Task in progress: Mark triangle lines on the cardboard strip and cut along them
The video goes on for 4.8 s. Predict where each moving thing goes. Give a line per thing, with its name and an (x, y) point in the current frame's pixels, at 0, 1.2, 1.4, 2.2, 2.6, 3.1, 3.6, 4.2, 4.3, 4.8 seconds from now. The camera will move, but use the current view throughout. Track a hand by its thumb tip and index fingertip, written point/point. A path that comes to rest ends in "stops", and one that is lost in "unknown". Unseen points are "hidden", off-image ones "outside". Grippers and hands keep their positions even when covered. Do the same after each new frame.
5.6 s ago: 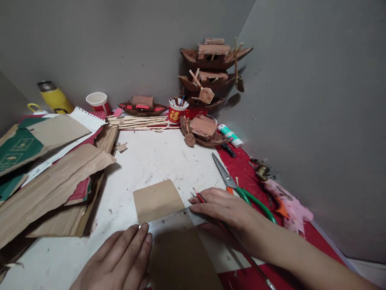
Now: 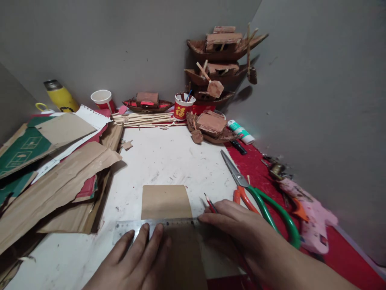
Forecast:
clear plastic ruler: (166, 230) (160, 229) stops
red and black pencil: (216, 213) (171, 198) (169, 198) (168, 195) stops
left hand: (155, 270)/(168, 244) (161, 264)/(170, 241) (160, 265)/(169, 243) (161, 268)/(169, 245) (161, 271)/(170, 246) (162, 271)/(170, 246) (162, 269)/(170, 244) stops
right hand: (208, 228)/(200, 228) (143, 213)/(147, 224) (143, 215)/(147, 226) (143, 214)/(147, 225) (147, 215)/(155, 226) (148, 217)/(148, 218) (147, 215)/(148, 218) (146, 215)/(148, 219) (146, 215)/(148, 221) (147, 216)/(152, 224)

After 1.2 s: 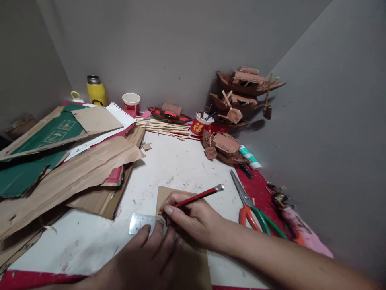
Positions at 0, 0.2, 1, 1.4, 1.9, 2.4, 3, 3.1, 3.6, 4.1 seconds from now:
red and black pencil: (193, 199) (190, 199) (189, 196) (190, 195) (188, 194) (187, 194) (187, 195) (187, 195) (190, 195) (207, 199)
right hand: (164, 207)/(166, 219) (163, 209)/(165, 220) (163, 209)/(165, 219) (167, 211)/(173, 222) (166, 212)/(167, 213) (165, 211)/(166, 213) (165, 211)/(168, 214) (165, 210)/(168, 215) (167, 211)/(173, 218) (184, 214)/(191, 223)

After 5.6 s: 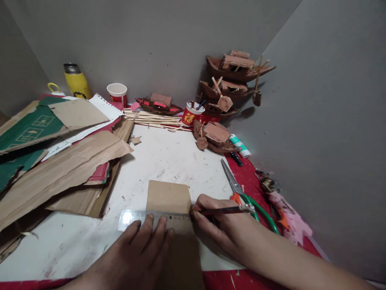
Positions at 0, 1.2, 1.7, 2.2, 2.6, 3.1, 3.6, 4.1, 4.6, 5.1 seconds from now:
clear plastic ruler: (166, 223) (167, 224) (167, 226) (167, 226) (167, 226) (167, 226) (166, 226) (165, 224) (164, 223) (168, 212)
red and black pencil: (223, 210) (237, 204) (236, 205) (237, 208) (240, 208) (243, 212) (257, 237) (215, 239) (215, 242) (208, 225)
left hand: (162, 257)/(171, 234) (162, 260)/(172, 236) (161, 261)/(170, 240) (160, 261)/(171, 240) (161, 257)/(171, 239) (161, 257)/(170, 239) (168, 282)/(170, 236) (149, 244)/(156, 218) (146, 229)/(153, 200) (152, 216)/(154, 195)
right hand: (195, 213)/(200, 225) (202, 208)/(201, 216) (202, 208)/(202, 216) (201, 209)/(199, 216) (204, 210)/(204, 220) (204, 213)/(200, 219) (213, 208)/(200, 199) (198, 230)/(189, 206) (207, 243)/(191, 220) (192, 218)/(189, 201)

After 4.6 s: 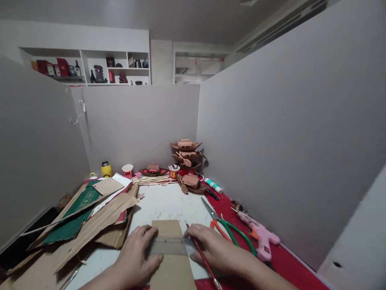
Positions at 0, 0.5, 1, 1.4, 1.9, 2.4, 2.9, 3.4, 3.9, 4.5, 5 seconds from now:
brown cardboard strip: (170, 263) (170, 263) outside outside outside (188, 287) (187, 287) (187, 287) outside (171, 272) (171, 272)
clear plastic ruler: (168, 246) (169, 238) (168, 239) (175, 224) (178, 218) (179, 240) (180, 239) (178, 234) (178, 236) (171, 237) (174, 238)
red and black pencil: (202, 255) (198, 245) (198, 244) (210, 238) (218, 236) (223, 246) (221, 243) (235, 257) (228, 287) (222, 255) (223, 248)
left hand: (157, 255)/(159, 231) (159, 240)/(159, 227) (155, 248)/(155, 235) (155, 242)/(155, 226) outside/(182, 279) (171, 282)/(176, 256) (158, 250)/(161, 238) (159, 246)/(161, 239) (157, 244)/(161, 240) (156, 248)/(160, 238) (156, 250)/(160, 243)
right hand: (198, 256)/(184, 241) (185, 239)/(181, 228) (186, 242)/(182, 230) (198, 229)/(193, 218) (203, 228)/(196, 216) (206, 241)/(197, 229) (206, 237)/(198, 226) (203, 248)/(204, 250) outside/(197, 289) (197, 243)/(197, 248) (197, 232)/(201, 241)

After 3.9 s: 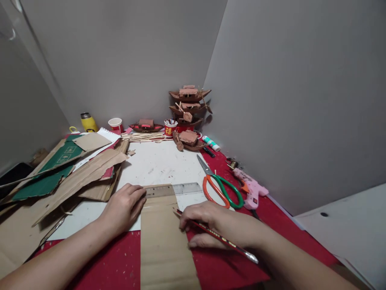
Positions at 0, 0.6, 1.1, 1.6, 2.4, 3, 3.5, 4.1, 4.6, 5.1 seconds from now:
brown cardboard strip: (165, 241) (158, 217) stops
red and black pencil: (213, 234) (212, 207) (214, 201) (215, 202) (214, 203) (213, 203) (211, 201) (218, 194) (216, 190) (214, 186)
right hand: (190, 247)/(183, 234) (187, 197)/(186, 201) (188, 188)/(191, 195) (190, 190)/(192, 197) (188, 192)/(191, 198) (189, 191)/(190, 197) (186, 190)/(189, 195) (193, 178)/(190, 169) unknown

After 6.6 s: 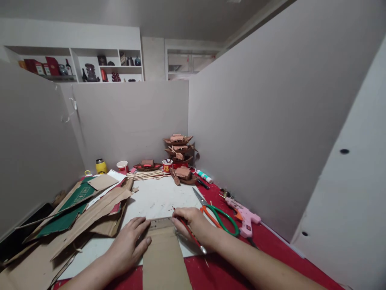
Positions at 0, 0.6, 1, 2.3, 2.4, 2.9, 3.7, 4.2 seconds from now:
brown cardboard strip: (164, 256) (163, 252) (170, 262) (170, 250) (170, 251) (168, 240) (168, 242) (169, 247)
clear plastic ruler: (162, 223) (161, 224) (162, 224) (173, 200) (172, 200) (171, 215) (178, 216) (180, 218)
red and black pencil: (189, 230) (183, 227) (188, 229) (195, 212) (195, 212) (197, 219) (198, 221) (199, 223)
left hand: (148, 238)/(151, 222) (148, 237)/(153, 221) (151, 238)/(152, 221) (165, 285)/(176, 255) (165, 287)/(175, 255) (160, 257)/(170, 230) (160, 263)/(166, 225) (157, 260)/(166, 228)
right hand: (174, 219)/(173, 225) (173, 230)/(169, 214) (175, 227)/(169, 219) (179, 204)/(179, 202) (179, 205)/(179, 202) (183, 217)/(177, 209) (186, 216)/(178, 212) (188, 216)/(179, 214)

